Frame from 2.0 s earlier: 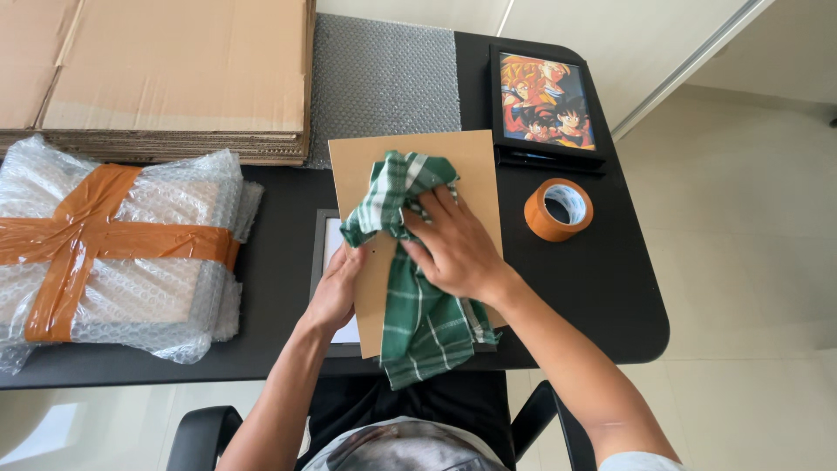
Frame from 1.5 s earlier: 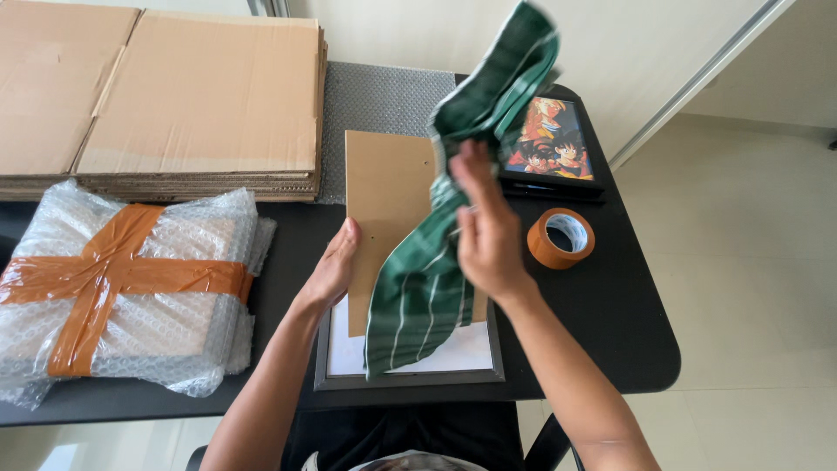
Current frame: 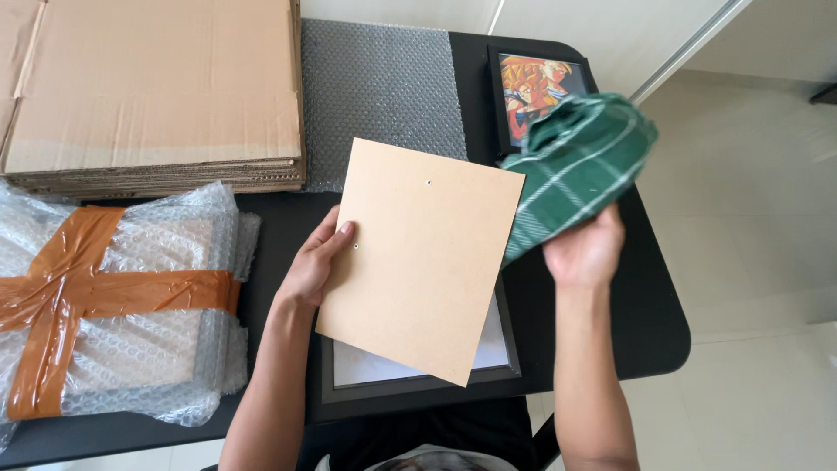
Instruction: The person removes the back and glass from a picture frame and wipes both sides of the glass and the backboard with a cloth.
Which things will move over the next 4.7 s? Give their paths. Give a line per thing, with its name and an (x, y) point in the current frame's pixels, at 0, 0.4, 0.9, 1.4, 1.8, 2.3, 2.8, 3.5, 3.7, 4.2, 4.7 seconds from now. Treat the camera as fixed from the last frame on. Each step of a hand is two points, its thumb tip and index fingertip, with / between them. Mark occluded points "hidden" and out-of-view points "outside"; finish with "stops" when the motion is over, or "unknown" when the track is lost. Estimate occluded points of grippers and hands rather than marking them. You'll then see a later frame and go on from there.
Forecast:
brown frame backboard with stand: (420, 255) (405, 246) (436, 255) (453, 267) (498, 264) (505, 296) (502, 303) (500, 308) (502, 305) (506, 311) (546, 295)
green plaid cloth: (575, 167) (653, 221) (494, 285) (513, 265) (564, 283) (576, 319) (549, 269) (523, 238) (547, 236) (511, 234) (601, 271)
left hand: (351, 222)/(360, 204) (355, 226)/(355, 201) (381, 235)/(370, 202) (400, 246)/(387, 213) (416, 270)/(475, 267) (461, 310)/(445, 274) (447, 273)/(435, 252) (450, 268)/(457, 262) (450, 270)/(456, 263) (444, 282)/(455, 262) (482, 262)/(494, 242)
right hand: (621, 166)/(591, 149) (679, 194)/(648, 176) (485, 244)/(491, 241) (493, 239)/(500, 243) (565, 243)/(562, 251) (560, 285)/(568, 286) (549, 291)/(568, 255) (513, 260)/(505, 234) (541, 240)/(551, 219) (493, 241)/(488, 222) (603, 270)/(627, 256)

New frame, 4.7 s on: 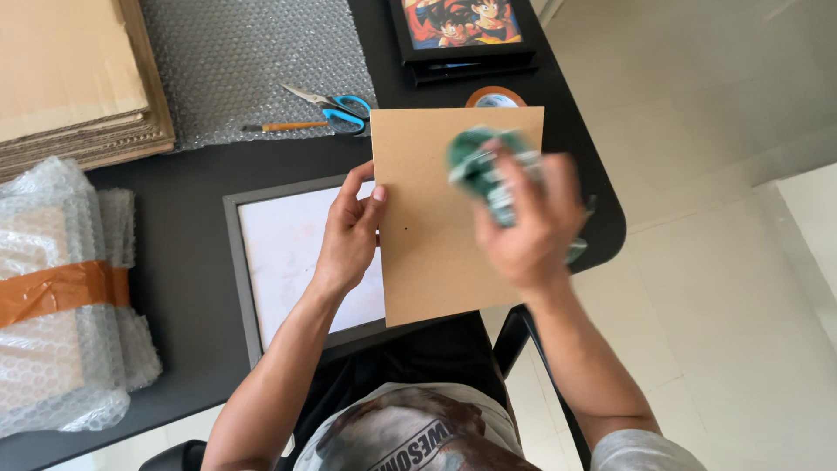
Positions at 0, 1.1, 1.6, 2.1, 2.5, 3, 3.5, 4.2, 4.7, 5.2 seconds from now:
brown frame backboard with stand: (458, 212) (461, 175) (441, 93) (389, 72) (369, 80) (378, 78) (427, 104) (424, 137) (421, 133) (419, 120)
green plaid cloth: (494, 173) (489, 146) (474, 241) (459, 205) (469, 168) (524, 197) (428, 172) (403, 122) (360, 106) (373, 139)
left hand: (381, 190)/(393, 165) (380, 146)/(407, 137) (337, 84)/(364, 70) (286, 91)/(298, 60) (264, 116)/(272, 86) (259, 113)/(269, 85) (313, 136)/(326, 107) (308, 157)/(327, 129) (317, 152)/(328, 123) (309, 142)/(319, 111)
right hand: (496, 171)/(519, 149) (444, 153)/(430, 123) (452, 252)/(438, 249) (482, 215)/(477, 192) (470, 165)/(449, 147) (630, 128)/(589, 100) (393, 183)/(359, 170) (354, 134)/(317, 123) (311, 141)/(275, 128) (337, 162)/(296, 155)

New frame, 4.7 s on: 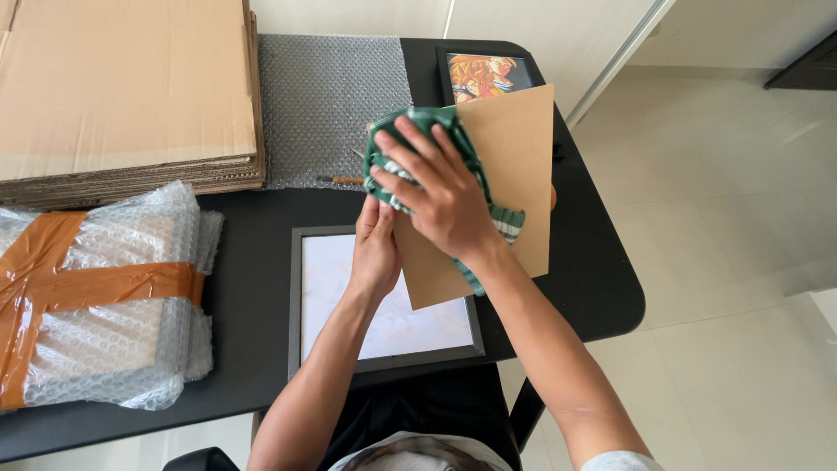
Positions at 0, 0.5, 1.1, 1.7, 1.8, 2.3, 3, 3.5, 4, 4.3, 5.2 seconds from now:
brown frame backboard with stand: (468, 194) (468, 184) (461, 196) (455, 197) (457, 195) (451, 184) (427, 162) (416, 182) (421, 206) (415, 208) (390, 190)
green plaid cloth: (432, 164) (436, 189) (441, 217) (441, 241) (443, 235) (452, 219) (428, 254) (455, 273) (498, 250) (452, 257) (393, 225)
left hand: (384, 200)/(397, 179) (378, 192)/(390, 170) (373, 202)/(387, 190) (371, 200)/(381, 182) (371, 202)/(383, 185) (367, 193)/(381, 172) (341, 184)/(348, 164) (331, 196)/(342, 174) (344, 209)/(359, 198) (331, 211)/(349, 203) (308, 200)/(322, 185)
right hand: (392, 185)/(368, 173) (406, 204)/(377, 194) (398, 261)/(386, 213) (395, 275)/(380, 238) (406, 266)/(389, 233) (414, 237)/(411, 201) (408, 276)/(384, 260) (441, 291)/(417, 276) (482, 277)/(463, 247) (446, 295)/(414, 274) (373, 234)/(341, 220)

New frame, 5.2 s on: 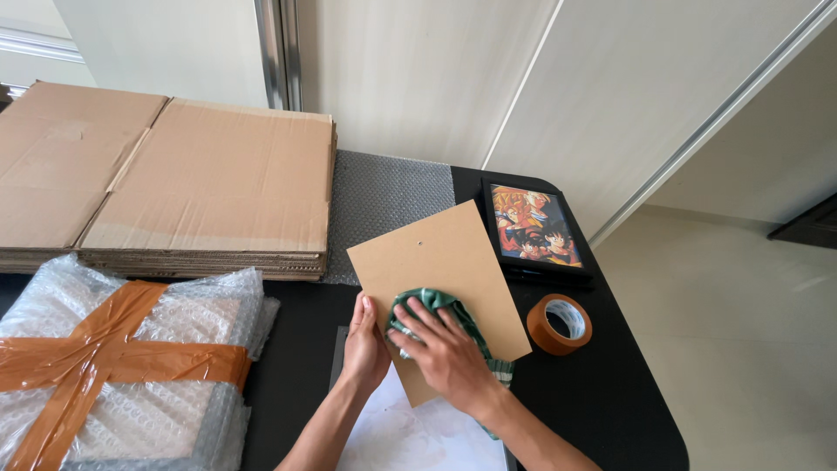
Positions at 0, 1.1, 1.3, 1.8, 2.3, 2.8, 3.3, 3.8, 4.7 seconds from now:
brown frame backboard with stand: (439, 298) (460, 312) (459, 310) (454, 304) (418, 273) (429, 288) (439, 305) (354, 367) (447, 315)
green plaid cloth: (442, 334) (433, 295) (436, 292) (424, 320) (469, 365) (507, 286) (543, 293) (526, 405) (542, 408)
left hand: (366, 297)/(379, 285) (385, 308)/(401, 291) (381, 308)/(392, 288) (378, 304)/(390, 290) (340, 291)/(348, 272) (357, 297)/(371, 280) (360, 299)/(375, 285) (362, 288)/(379, 280) (408, 311)/(412, 306)
right hand: (422, 339)/(395, 322) (406, 283)/(390, 261) (402, 290)/(383, 273) (389, 329)/(375, 309) (448, 380)/(424, 370) (489, 286)/(473, 261) (557, 242)/(562, 226) (529, 344)/(525, 322) (530, 343)/(537, 333)

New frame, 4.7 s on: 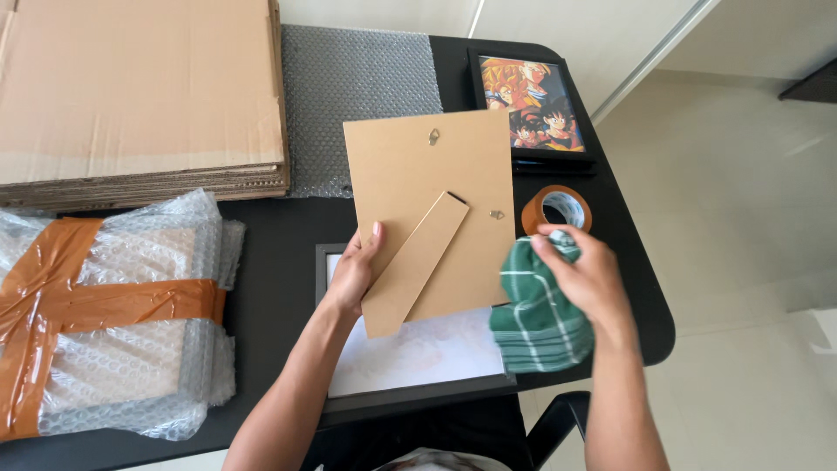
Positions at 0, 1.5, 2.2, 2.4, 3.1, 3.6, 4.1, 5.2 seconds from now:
brown frame backboard with stand: (433, 220) (454, 240) (443, 235) (442, 234) (432, 228) (392, 201) (379, 191) (382, 192)
green plaid cloth: (539, 307) (478, 177) (504, 191) (500, 190) (515, 177) (464, 239) (471, 248) (465, 307)
left hand: (388, 221)/(393, 214) (383, 236)/(413, 226) (375, 227)/(386, 227) (364, 230)/(373, 232) (355, 222)/(365, 227) (318, 203)/(339, 202) (304, 205)/(336, 202) (309, 204)/(353, 204)
right hand: (527, 244)/(534, 230) (420, 177)/(406, 147) (442, 192)/(435, 161) (436, 209)/(414, 190) (498, 189)/(479, 173) (482, 271)/(446, 267) (489, 280)/(454, 271) (476, 241)/(466, 222)

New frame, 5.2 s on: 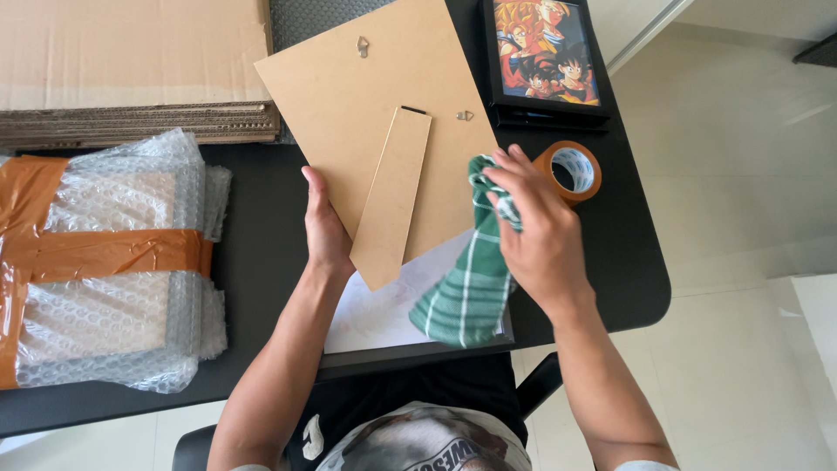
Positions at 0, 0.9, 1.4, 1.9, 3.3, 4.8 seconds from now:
brown frame backboard with stand: (386, 140) (411, 152) (373, 123) (373, 120) (377, 129) (410, 171)
green plaid cloth: (473, 268) (467, 186) (412, 283) (424, 340) (444, 217) (451, 216)
left hand: (304, 150)/(353, 152) (331, 164)/(385, 169) (296, 159)/(347, 152) (298, 165)/(334, 149) (376, 195)/(364, 176) (322, 179)/(365, 165)
right hand: (489, 199)/(479, 176) (420, 173)/(416, 148) (383, 314)/(357, 309) (402, 326)/(381, 288) (418, 197)/(399, 170) (405, 235)/(396, 207)

